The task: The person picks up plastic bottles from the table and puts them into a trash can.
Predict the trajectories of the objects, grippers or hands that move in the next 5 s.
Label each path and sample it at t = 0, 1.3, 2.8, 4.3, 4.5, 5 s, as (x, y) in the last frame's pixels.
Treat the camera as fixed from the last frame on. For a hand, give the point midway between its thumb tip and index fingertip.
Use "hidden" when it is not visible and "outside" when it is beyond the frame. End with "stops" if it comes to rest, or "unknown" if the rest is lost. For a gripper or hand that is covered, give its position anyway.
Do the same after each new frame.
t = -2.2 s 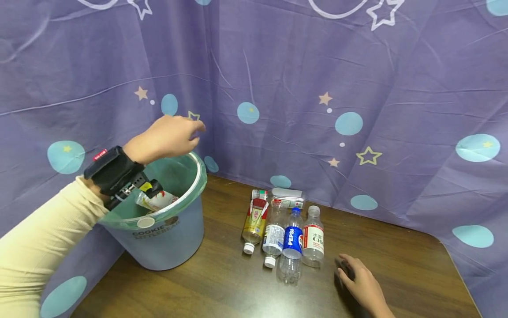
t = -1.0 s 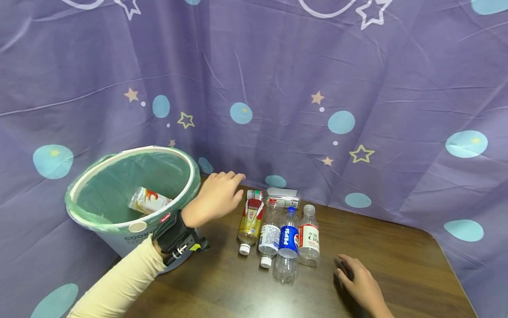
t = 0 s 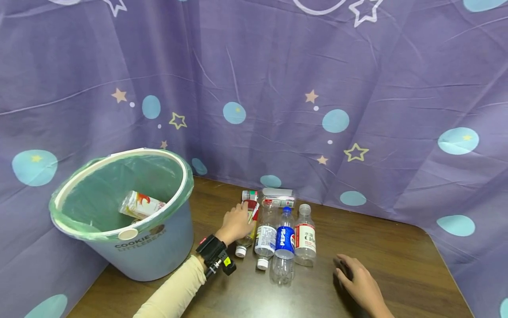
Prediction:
red and yellow label plastic bottle: (248, 227) (243, 214) (239, 212) (265, 199) (265, 197) (259, 202)
left hand: (255, 214) (244, 217) (241, 216) (269, 202) (269, 197) (261, 194)
right hand: (342, 265) (344, 251) (340, 253) (339, 257) stops

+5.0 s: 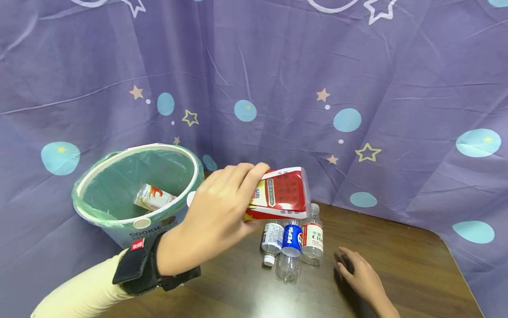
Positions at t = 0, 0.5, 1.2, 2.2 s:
red and yellow label plastic bottle: (264, 194) (228, 158) (170, 92) hidden
left hand: (268, 189) (230, 153) (174, 93) unknown

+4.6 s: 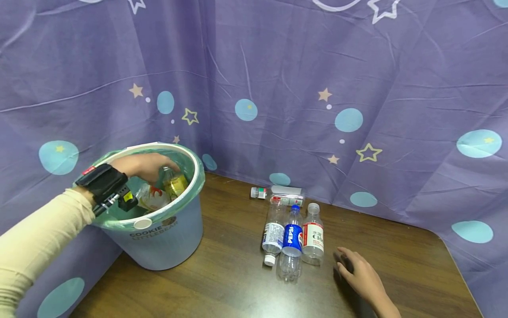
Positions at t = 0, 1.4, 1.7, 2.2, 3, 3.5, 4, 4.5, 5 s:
left hand: (167, 176) (198, 136) (217, 148) (243, 185) (256, 215) (254, 221) (255, 226) (258, 230) (254, 232)
right hand: (344, 259) (344, 259) (346, 258) (348, 242) (338, 222) (329, 225) (323, 230) (317, 233) (325, 238)

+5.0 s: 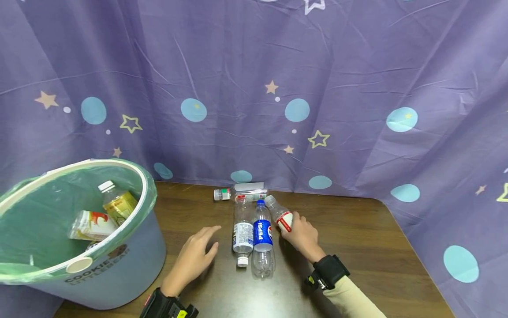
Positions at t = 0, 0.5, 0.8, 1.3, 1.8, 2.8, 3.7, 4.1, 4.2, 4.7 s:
clear bottle with red and white label: (283, 218) (288, 219) (294, 221) (312, 223) (322, 211) (276, 218) (262, 241) (259, 245) (259, 247) (258, 251)
left hand: (223, 237) (221, 240) (221, 240) (223, 241) (225, 239) (253, 227) (256, 237) (255, 241) (254, 242) (247, 244)
right hand: (294, 227) (300, 230) (307, 233) (323, 235) (331, 221) (287, 226) (275, 244) (271, 249) (271, 250) (269, 255)

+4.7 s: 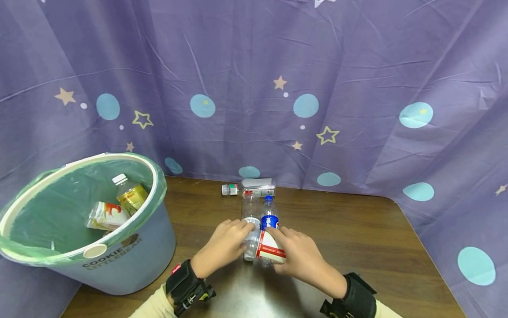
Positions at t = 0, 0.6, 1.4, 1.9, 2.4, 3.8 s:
clear bottle with red and white label: (264, 246) (260, 246) (243, 235) (226, 209) (186, 168) (99, 158)
left hand: (254, 238) (247, 249) (226, 241) (208, 215) (164, 179) (74, 169)
right hand: (275, 249) (274, 250) (282, 240) (283, 242) (284, 244) (286, 251)

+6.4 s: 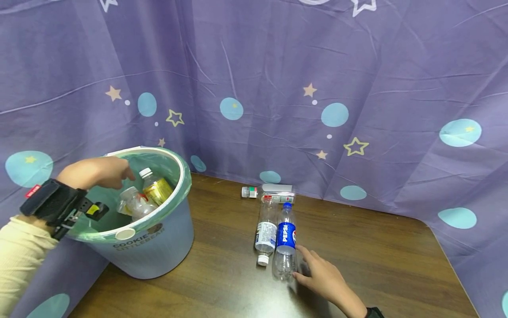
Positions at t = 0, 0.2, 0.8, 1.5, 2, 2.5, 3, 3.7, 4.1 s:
clear bottle with white printed label: (267, 231) (267, 231) (267, 231) (267, 231) (267, 231) (267, 231) (268, 231) (261, 218) (258, 216)
right hand: (299, 263) (300, 262) (303, 256) (313, 247) (321, 244) stops

